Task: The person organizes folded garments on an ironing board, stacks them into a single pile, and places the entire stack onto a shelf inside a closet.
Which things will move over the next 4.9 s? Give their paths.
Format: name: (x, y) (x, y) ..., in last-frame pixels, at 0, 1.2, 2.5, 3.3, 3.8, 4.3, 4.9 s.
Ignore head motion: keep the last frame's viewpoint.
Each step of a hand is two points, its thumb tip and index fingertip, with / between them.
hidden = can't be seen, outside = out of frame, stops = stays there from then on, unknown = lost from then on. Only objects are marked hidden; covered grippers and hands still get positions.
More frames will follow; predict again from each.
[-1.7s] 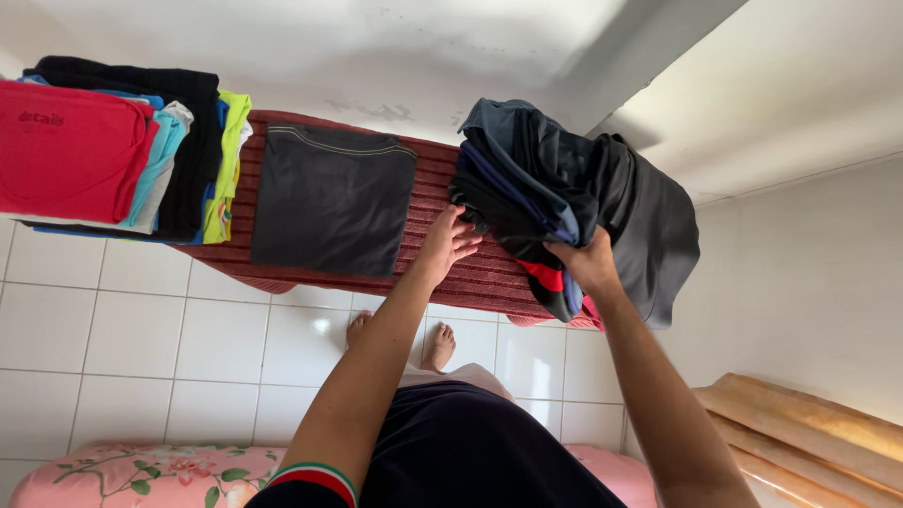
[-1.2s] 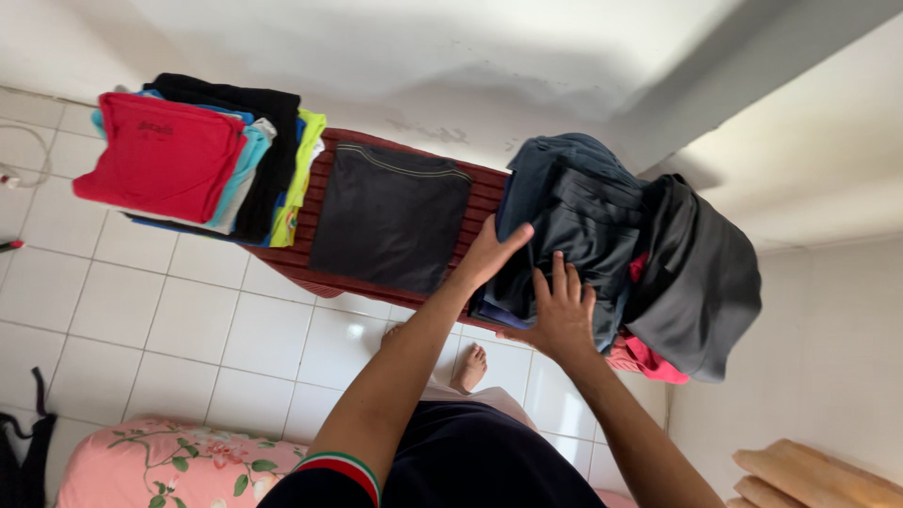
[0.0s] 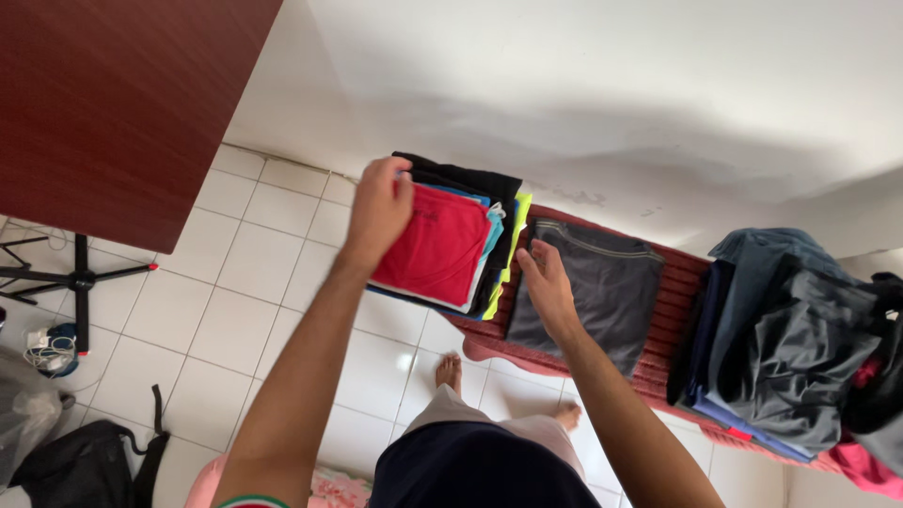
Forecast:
stack of folded colorful shirts with red top: (440, 240) (418, 244) (476, 225) (545, 270) (546, 280) (548, 285) (559, 288)
left hand: (407, 171)/(406, 162) (359, 204)/(383, 218) (412, 181)/(443, 193) (477, 228)/(501, 247) (490, 259)/(488, 251) (460, 240)/(489, 253) (521, 282)/(492, 246)
right hand: (520, 254)/(532, 245) (487, 236)/(484, 242) (556, 218)/(527, 218) (614, 269)/(594, 264) (614, 283)/(608, 282) (642, 295)/(606, 289) (612, 302)/(632, 290)

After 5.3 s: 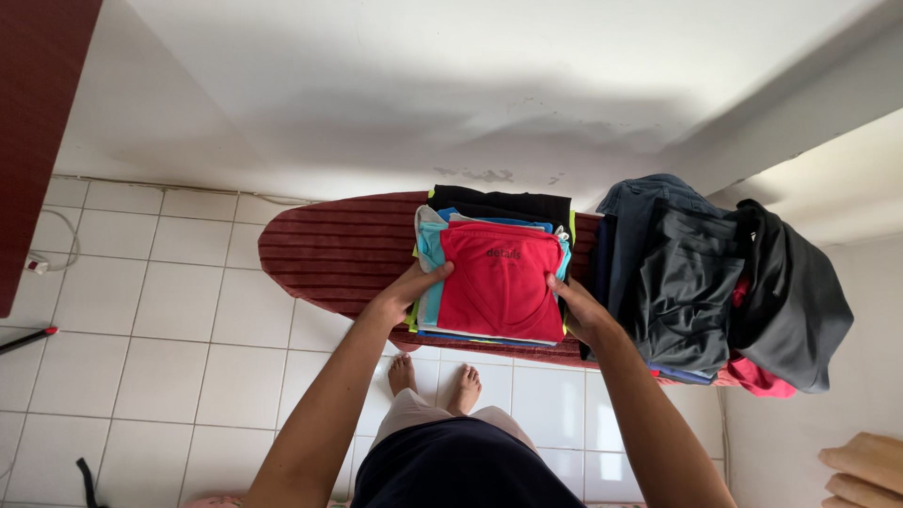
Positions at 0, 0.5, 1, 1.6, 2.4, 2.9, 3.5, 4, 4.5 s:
stack of folded colorful shirts with red top: (494, 271) (487, 267) (495, 267) (429, 285) (367, 330) (335, 343) (223, 410) (187, 435) (123, 462)
left hand: (452, 268)/(434, 250) (441, 261)/(425, 249) (445, 259)/(429, 250) (362, 274)/(380, 255) (287, 330)/(315, 295) (238, 349)/(283, 312) (101, 418)/(183, 373) (38, 454)/(140, 392) outside/(75, 418)
right hand: (551, 275)/(548, 266) (544, 271)/(539, 264) (550, 272)/(546, 257) (483, 303)/(488, 280) (420, 350)/(437, 316) (397, 354)/(410, 330) (285, 436)/(313, 392) (251, 459)/(288, 416) (200, 479)/(244, 438)

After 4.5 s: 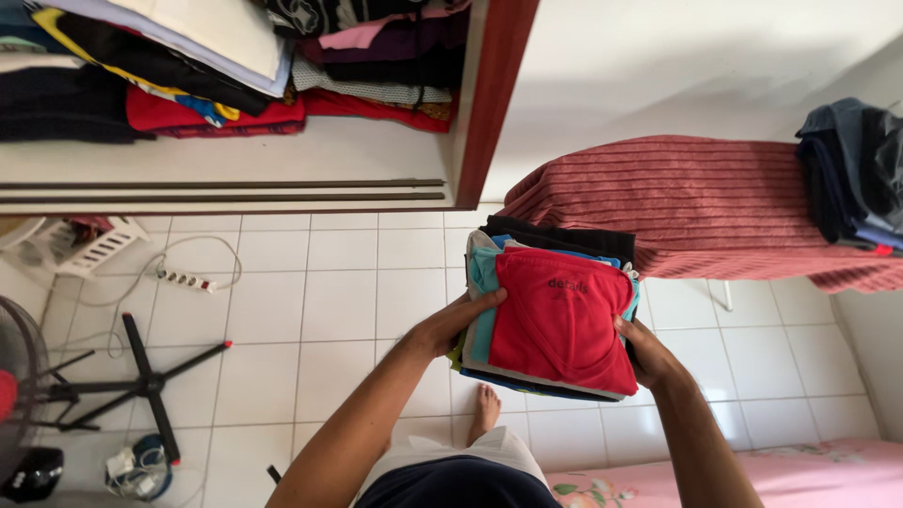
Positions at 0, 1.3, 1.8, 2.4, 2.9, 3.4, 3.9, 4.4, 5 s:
stack of folded colorful shirts with red top: (550, 310) (212, 303) outside outside outside outside outside outside outside
left hand: (501, 293)/(501, 283) (105, 269)/(218, 249) outside/(38, 143) outside outside outside outside outside outside
right hand: (617, 316)/(596, 311) (375, 260)/(378, 253) (230, 138)/(269, 144) outside outside outside outside outside outside

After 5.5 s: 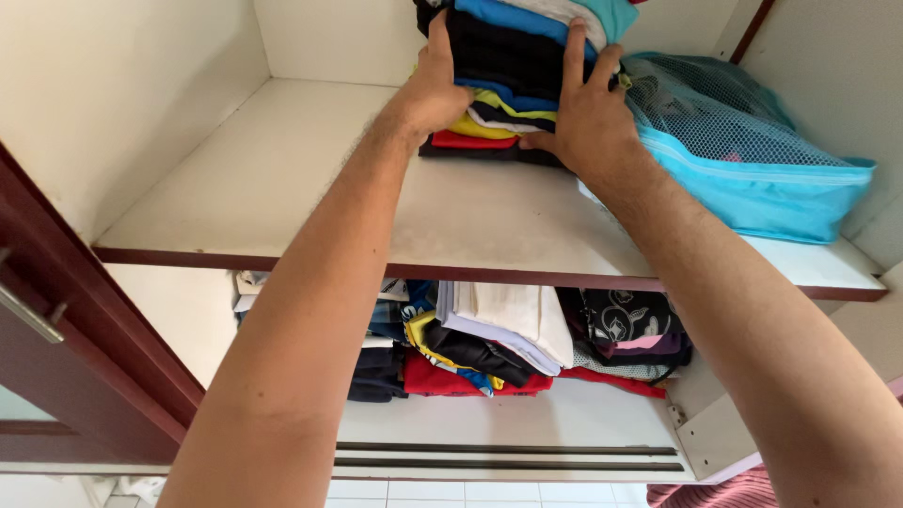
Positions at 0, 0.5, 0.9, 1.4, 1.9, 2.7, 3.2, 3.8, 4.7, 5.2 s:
stack of folded colorful shirts with red top: (515, 71) (506, 74) (517, 70) (561, 60) (561, 60) hidden hidden hidden hidden hidden
folded dark gray shirt: (494, 155) (482, 155) (496, 158) (568, 159) (568, 159) hidden hidden hidden hidden hidden
left hand: (465, 94)/(448, 6) (442, 102)/(418, 29) (438, 102)/(406, 62) (479, 168)/(480, 134) (561, 262)/(571, 245) outside/(788, 488) outside/(780, 501) outside outside outside
right hand: (524, 148)/(588, 32) (517, 157)/(581, 31) (537, 168)/(596, 67) (625, 179)/(640, 156) (768, 278)/(781, 256) outside/(857, 506) outside/(844, 497) outside outside outside

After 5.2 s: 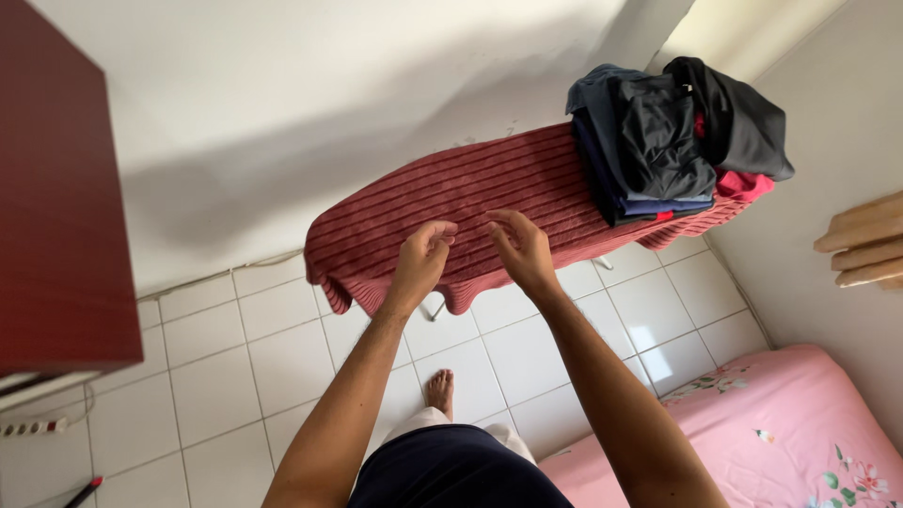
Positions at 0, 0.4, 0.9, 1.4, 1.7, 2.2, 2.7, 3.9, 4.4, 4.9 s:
shiny black shorts: (660, 137) (660, 137) (660, 137) (663, 111) (653, 102) (668, 107) (684, 110) (757, 70) (783, 56) (783, 56)
left hand: (443, 240)/(455, 226) (483, 209)/(494, 198) (542, 184)/(546, 175) (594, 192)/(597, 183) (608, 187)/(606, 185) (617, 181)/(606, 186) (636, 123)/(626, 134) (676, 114)/(665, 104) (616, 164)/(602, 168) (619, 174)/(613, 177)
right hand: (490, 226)/(489, 215) (554, 185)/(551, 173) (633, 163)/(633, 139) (651, 176)/(645, 143) (672, 134)/(666, 135) (647, 174)/(656, 119) (672, 137)/(668, 116) (757, 88)/(767, 65) (687, 129)/(682, 114) (641, 203)/(636, 161)

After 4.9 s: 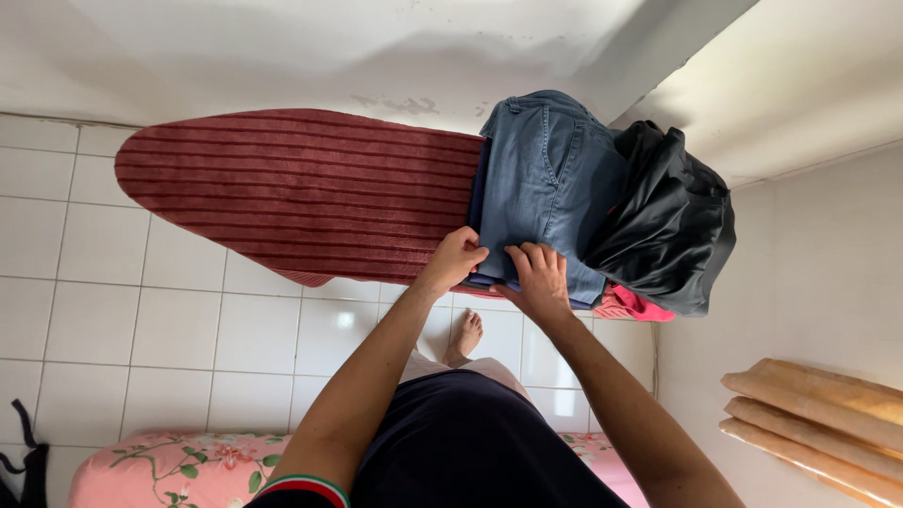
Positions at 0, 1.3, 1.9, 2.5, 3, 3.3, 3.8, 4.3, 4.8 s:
stack of folded blue trousers: (543, 195) (549, 194) (547, 193) (553, 173) (542, 183) (527, 203) (456, 175) (411, 206) (413, 213)
left hand: (488, 251)/(482, 250) (485, 238)/(488, 247) (498, 246)/(509, 257) (493, 215)/(503, 218) (507, 198)/(546, 201) (496, 169)/(536, 168) (434, 120)/(475, 123) (325, 143)/(361, 147) (251, 127)/(315, 147)
right hand: (496, 293)/(509, 246) (549, 261)/(547, 237) (536, 279)/(531, 245) (574, 250)/(581, 223) (565, 263)/(574, 233) (552, 285)/(557, 247) (462, 275)/(446, 240) (367, 297)/(349, 263) (341, 300)/(336, 264)

